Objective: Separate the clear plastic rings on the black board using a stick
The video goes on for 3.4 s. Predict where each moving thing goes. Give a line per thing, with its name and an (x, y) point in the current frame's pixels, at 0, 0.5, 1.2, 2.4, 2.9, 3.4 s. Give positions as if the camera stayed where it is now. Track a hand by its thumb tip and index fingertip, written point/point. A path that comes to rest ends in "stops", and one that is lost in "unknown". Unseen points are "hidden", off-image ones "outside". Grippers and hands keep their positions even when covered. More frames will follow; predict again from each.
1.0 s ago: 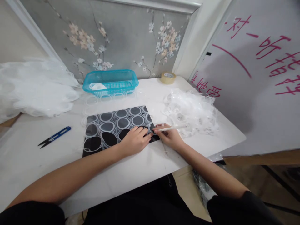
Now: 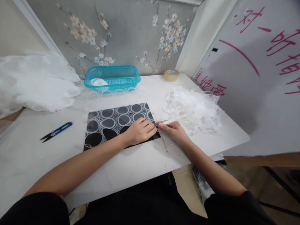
white stick tool: (170, 121) (173, 124) (167, 109) (120, 95) (126, 64) (140, 56)
clear plastic ring: (156, 126) (157, 126) (165, 117) (91, 95) (116, 108) (125, 107)
left hand: (153, 129)/(155, 129) (154, 129)/(154, 129) (146, 119)/(145, 107) (84, 91)/(84, 93) (120, 121)/(127, 105) (125, 123)/(134, 104)
right hand: (159, 124)/(155, 126) (157, 128)/(151, 128) (169, 107)/(164, 108) unknown

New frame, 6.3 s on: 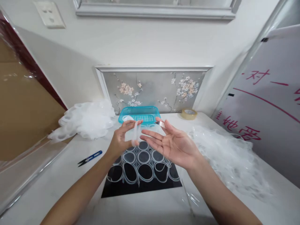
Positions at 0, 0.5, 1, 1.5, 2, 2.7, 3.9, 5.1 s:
white stick tool: (162, 124) (186, 147) (186, 145) (180, 153) (128, 151) (128, 156) (143, 123) (137, 182)
clear plastic ring: (136, 132) (127, 113) (129, 118) hidden hidden hidden hidden hidden
thin clear plastic scraps: hidden hidden hidden hidden hidden hidden (135, 141) (131, 159)
left hand: (140, 143)/(140, 122) (130, 116)/(126, 111) (129, 117)/(127, 115) (123, 155)/(123, 152) (108, 195)/(108, 194) (108, 206)/(110, 194) (104, 214)/(102, 197) (131, 197)/(131, 171)
right hand: (164, 121)/(155, 121) (174, 139)/(169, 139) (175, 138)/(171, 138) (161, 156)/(160, 153) (117, 161)/(116, 162) (115, 166)/(115, 166) (130, 129)/(131, 130) (131, 168)/(127, 166)

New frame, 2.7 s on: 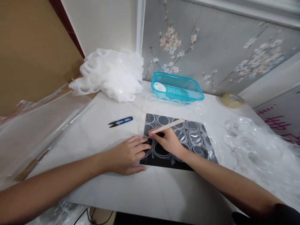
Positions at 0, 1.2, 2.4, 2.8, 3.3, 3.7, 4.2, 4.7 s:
white stick tool: (165, 127) (199, 92) (174, 155) (213, 129) (203, 136) (204, 138) (250, 116) (227, 143)
thin clear plastic scraps: hidden (177, 113) (165, 131) (185, 120) (180, 130) (180, 131) (227, 122) (199, 133)
left hand: (146, 170)/(144, 158) (145, 178)/(139, 161) (169, 168)/(164, 143) (174, 170)/(169, 146) (183, 167)/(179, 147) (183, 166)/(180, 147) (181, 171)/(180, 148) (205, 171)/(196, 149)
right hand: (150, 134)/(148, 134) (174, 96)/(173, 98) (166, 139)/(160, 136) (194, 121)/(187, 120) (184, 135)/(180, 134) (185, 135)/(180, 135) (225, 115)/(216, 112) (205, 138)/(200, 137)

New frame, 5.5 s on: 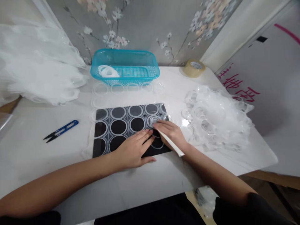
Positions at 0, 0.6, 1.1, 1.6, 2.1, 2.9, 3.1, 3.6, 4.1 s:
white stick tool: (171, 142) (197, 121) (205, 121) (194, 121) (194, 122) (245, 89) (216, 119) (190, 123) (190, 126)
thin clear plastic scraps: (154, 121) (169, 119) (174, 118) (170, 118) (170, 118) (214, 105) hidden hidden hidden
left hand: (157, 161)/(154, 137) (173, 158)/(168, 135) (174, 152)/(169, 131) (173, 152)/(169, 132) (173, 152)/(169, 132) (171, 151)/(169, 133) stops
right hand: (159, 125)/(153, 122) (174, 122)/(170, 121) (182, 116)/(178, 115) (173, 123)/(170, 122) (173, 123)/(170, 121) (225, 90)/(221, 89) (193, 112)/(190, 112) (171, 124)/(168, 124) (171, 127)/(167, 126)

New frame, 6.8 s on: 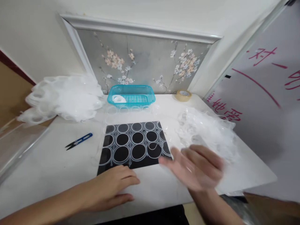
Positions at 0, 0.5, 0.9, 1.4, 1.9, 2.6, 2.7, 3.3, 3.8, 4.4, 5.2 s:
white stick tool: hidden (165, 136) (165, 136) (159, 154) (173, 125) (153, 140) (153, 140) (153, 149) (182, 114) (154, 129) (143, 151)
clear plastic ring: (195, 172) (152, 135) (152, 136) (153, 136) (156, 130) (140, 138) (140, 138) (140, 139) (138, 139) (136, 138) (110, 155)
left hand: (131, 200)/(140, 187) (151, 164)/(150, 148) (151, 164)/(150, 148) (152, 164)/(151, 147) (146, 171)/(145, 152) (137, 164)/(138, 154) (137, 164)/(138, 154) (138, 165)/(140, 155) (136, 170)/(139, 156) (129, 149)/(129, 135) (96, 150)/(102, 138)
right hand: (200, 168)/(195, 166) (152, 137)/(149, 137) (152, 139)/(150, 138) (152, 143)/(147, 140) (157, 126)/(155, 127) (138, 143)/(135, 143) (138, 143)/(135, 142) (139, 147)/(134, 146) (165, 114)/(163, 114) (141, 129)/(138, 129) (138, 174)/(131, 172)

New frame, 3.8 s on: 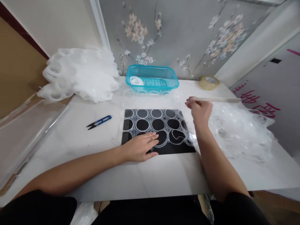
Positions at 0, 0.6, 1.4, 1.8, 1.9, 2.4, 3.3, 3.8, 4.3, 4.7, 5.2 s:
white stick tool: (215, 100) (185, 114) (198, 137) (198, 149) (175, 143) (156, 119) (155, 120) (147, 143) (185, 96) (148, 126) (135, 120)
clear plastic ring: (161, 123) (162, 122) (153, 137) (149, 146) (146, 139) (114, 122) (123, 129) (123, 128) (120, 129) (124, 156) (117, 142)
clear plastic ring: hidden hidden hidden hidden hidden (140, 141) (140, 141) (140, 141) (140, 141) (138, 146) (127, 145)
left hand: (158, 154)/(159, 141) (156, 133)/(156, 118) (134, 131)/(139, 117) (138, 139)/(144, 127) (139, 132)/(144, 124) (126, 131)/(131, 130) (127, 138)/(138, 134) (128, 139)/(138, 135) (127, 139)/(139, 135) (125, 147)/(137, 145) (120, 140)/(122, 142)
right hand: (191, 99)/(188, 99) (170, 113)/(165, 113) (190, 163)/(185, 161) (171, 176)/(164, 176) (160, 150)/(154, 148) (141, 127)/(140, 127) (141, 128)/(140, 129) (141, 133)/(136, 134) (164, 99)/(163, 101) (137, 136)/(138, 135) (123, 147)/(123, 147)

